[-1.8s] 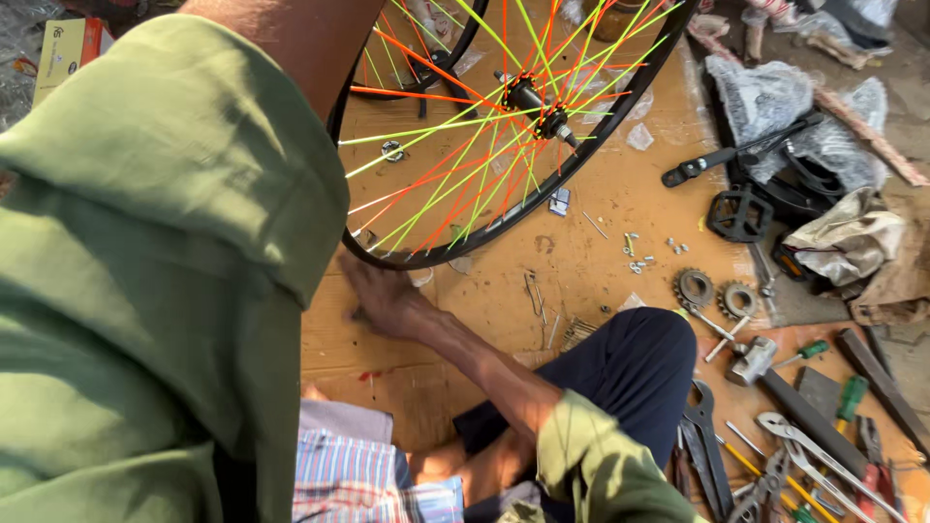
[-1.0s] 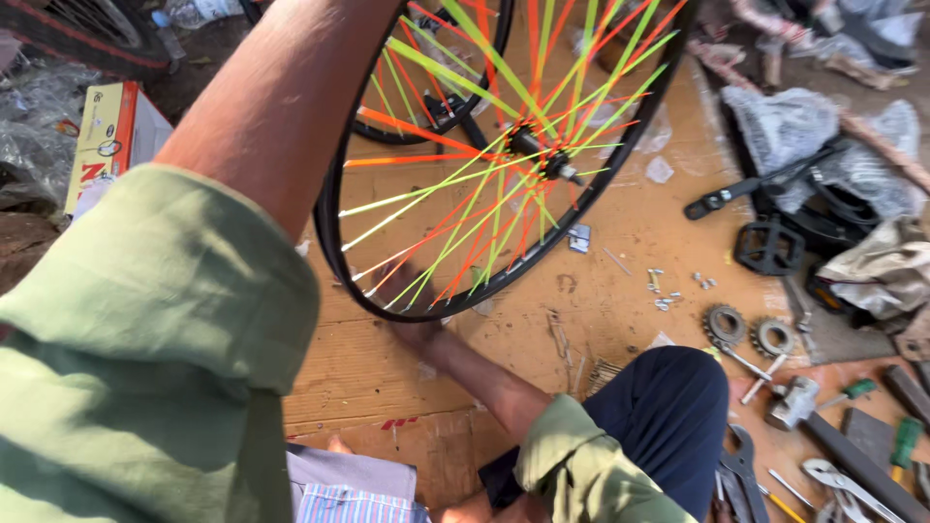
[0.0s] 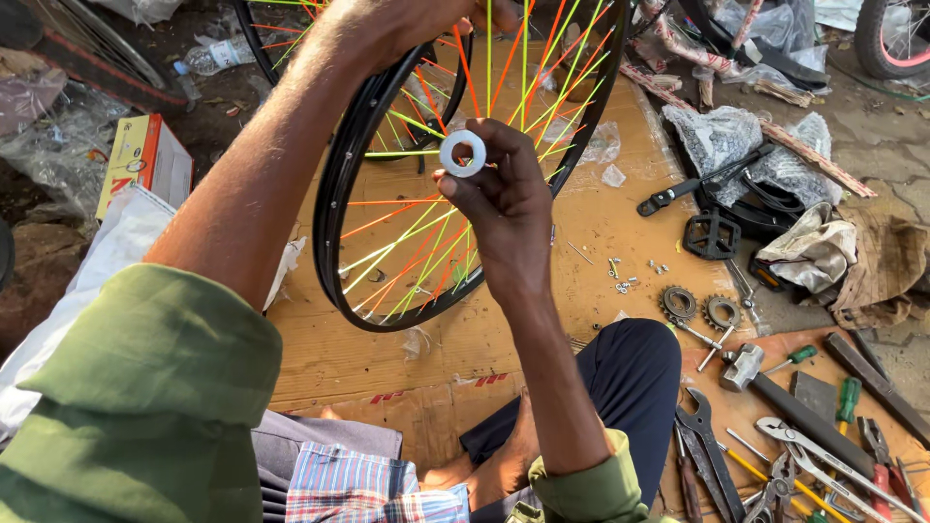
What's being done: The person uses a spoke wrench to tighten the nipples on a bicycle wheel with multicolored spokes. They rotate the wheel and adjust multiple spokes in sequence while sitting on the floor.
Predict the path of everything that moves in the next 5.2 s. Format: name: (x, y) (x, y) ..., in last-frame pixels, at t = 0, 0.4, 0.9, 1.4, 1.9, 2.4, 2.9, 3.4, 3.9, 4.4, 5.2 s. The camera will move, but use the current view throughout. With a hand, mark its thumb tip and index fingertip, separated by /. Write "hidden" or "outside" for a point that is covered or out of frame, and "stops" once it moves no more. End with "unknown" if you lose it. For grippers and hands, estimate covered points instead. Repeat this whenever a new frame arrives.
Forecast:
round silver spoke wrench: (462, 153) (458, 156) (455, 156) (438, 146) (407, 106) (394, 96) (403, 88) stops
left hand: (506, 16)/(504, 14) outside/(495, 27) outside outside outside outside outside outside outside outside outside
right hand: (446, 184)/(473, 130) (442, 186)/(471, 135) (445, 182)/(468, 131) (448, 146)/(443, 108) (425, 105)/(433, 99) (401, 122)/(407, 65) (409, 113)/(418, 86) (389, 111)/(411, 79) (387, 108)/(409, 73) (400, 103)/(412, 97) (384, 105)/(399, 61)

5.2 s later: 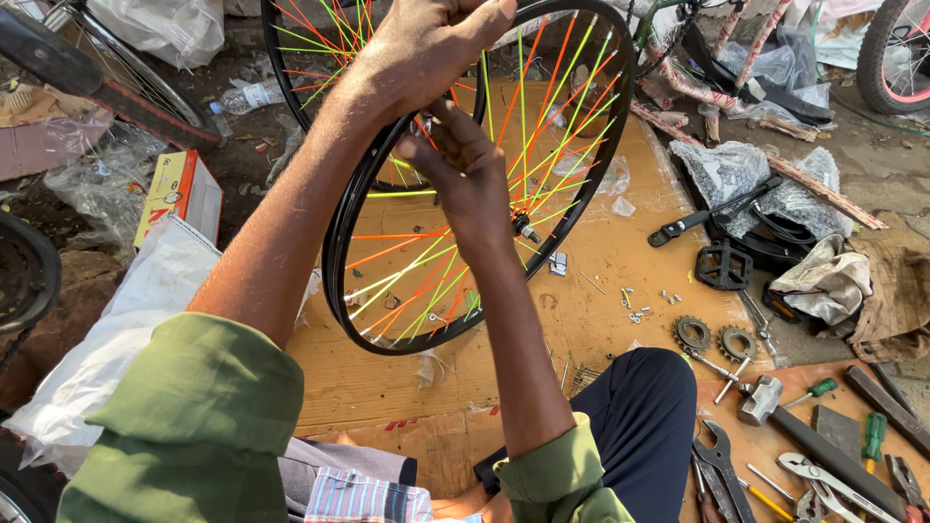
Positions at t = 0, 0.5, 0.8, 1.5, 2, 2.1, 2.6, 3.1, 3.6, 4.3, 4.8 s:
round silver spoke wrench: (421, 128) (422, 127) (445, 153) (412, 157) stops
left hand: (503, 10)/(475, 36) (507, 4)/(473, 40) (516, 9)/(495, 34) (521, 5)/(493, 29) (529, 27)/(502, 23) (535, 29)/(499, 29) (517, 26)/(487, 27) (529, 26)/(499, 19) (523, 24)/(495, 14) stops
right hand: (407, 144)/(421, 104) (420, 137)/(430, 134) (431, 167)/(448, 140) (389, 167)/(412, 129) (389, 172)/(410, 149) (401, 179)/(425, 151) (406, 176)/(426, 158) (403, 170)/(419, 157) (385, 172)/(401, 146) (387, 168)/(407, 140) (388, 156)/(404, 130)

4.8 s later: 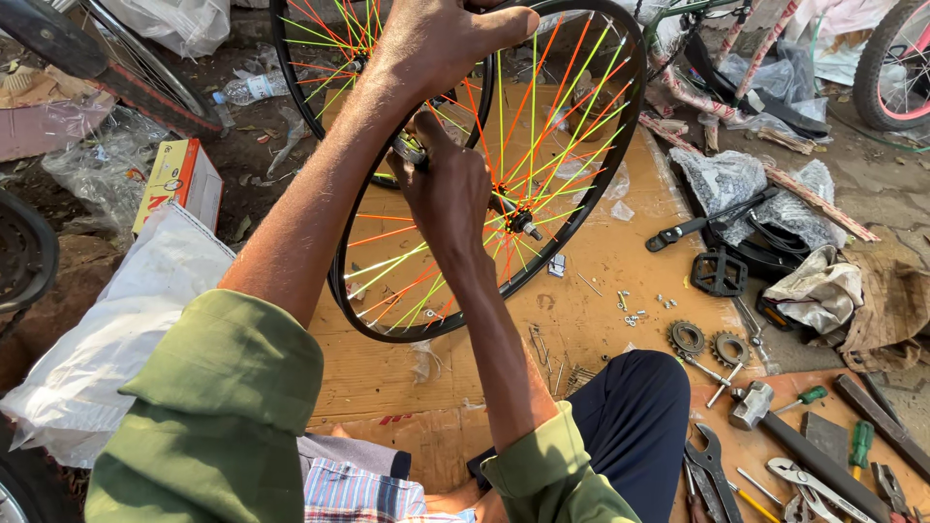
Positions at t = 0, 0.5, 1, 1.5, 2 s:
left hand: (530, 23)/(498, 11) (537, 18)/(500, 12) (520, 19)/(490, 12) (510, 16)/outside (521, 20)/(478, 22)
right hand: (393, 150)/(409, 125) (413, 151)/(433, 144) (401, 167)/(410, 121) (398, 160)/(414, 130) (393, 161)/(396, 129)

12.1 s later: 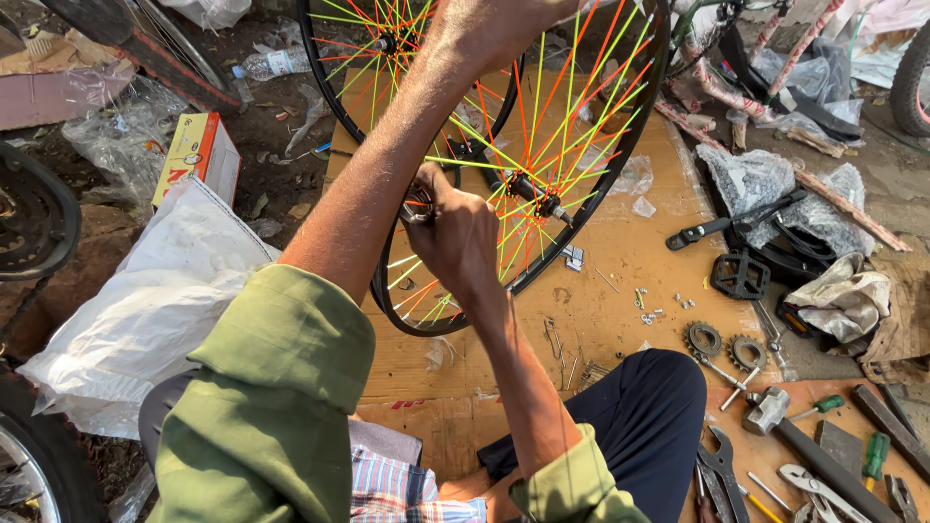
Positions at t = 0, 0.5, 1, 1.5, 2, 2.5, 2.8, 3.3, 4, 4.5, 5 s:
black bicycle wheel with orange and green spokes: hidden hidden (530, 150) (522, 150) (521, 150) (519, 151) (519, 153) (517, 153) (515, 154) (516, 153) (507, 152)
round silver spoke wrench: (417, 202) (416, 204) (464, 128) (436, 159) (429, 167) (431, 169) (424, 164) (416, 167) (403, 169) (398, 156) (400, 157)
right hand: (400, 203)/(408, 174) (414, 225)/(430, 216) (451, 146)/(479, 120) (439, 175)/(441, 131) (413, 175)/(420, 138) (417, 173)/(430, 137) (423, 178)/(434, 164) (399, 184)/(405, 138) (392, 175)/(404, 155) (386, 171)/(403, 135) (398, 173)/(412, 168)

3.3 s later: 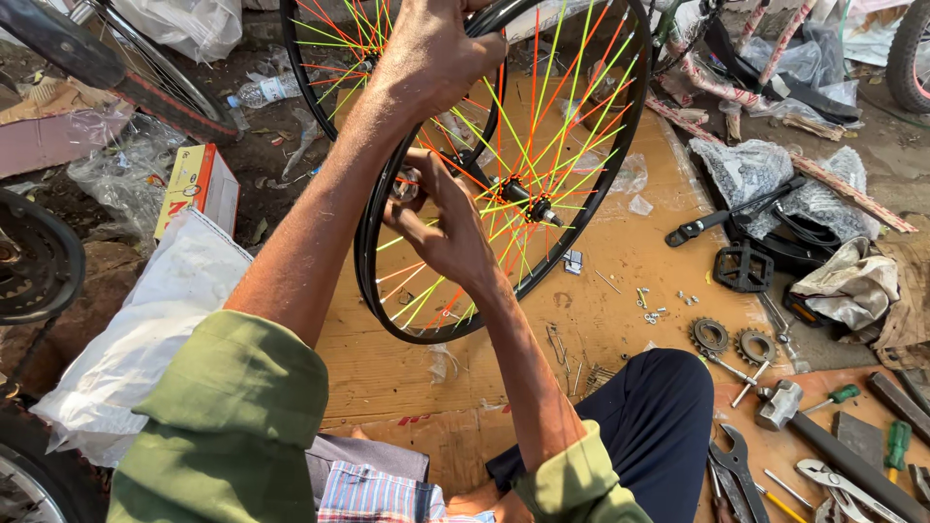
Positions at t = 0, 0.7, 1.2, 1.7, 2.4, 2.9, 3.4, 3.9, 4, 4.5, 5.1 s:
round silver spoke wrench: (405, 185) (394, 186) (387, 175) (388, 176) (435, 157) (409, 142) (417, 147) (428, 145) (444, 168) (388, 209) (394, 212)
left hand: (496, 45)/(474, 1) (481, 51)/(459, 14) (481, 51)/(462, 10) (471, 44)/(453, 7) (474, 44)/(466, 2) (480, 43)/(482, 5) (497, 53)/(496, 15) (495, 46)/outside (495, 40)/outside (492, 41)/(471, 10) (510, 40)/(486, 12)
right hand: (389, 202)/(393, 157) (383, 194)/(394, 173) (376, 190)/(391, 154) (388, 192)/(401, 185) (430, 166)/(435, 139) (413, 155)/(430, 149) (406, 173)/(416, 143) (414, 173)/(439, 148) (425, 191)/(446, 160) (405, 228)/(389, 182) (393, 221)/(392, 192)

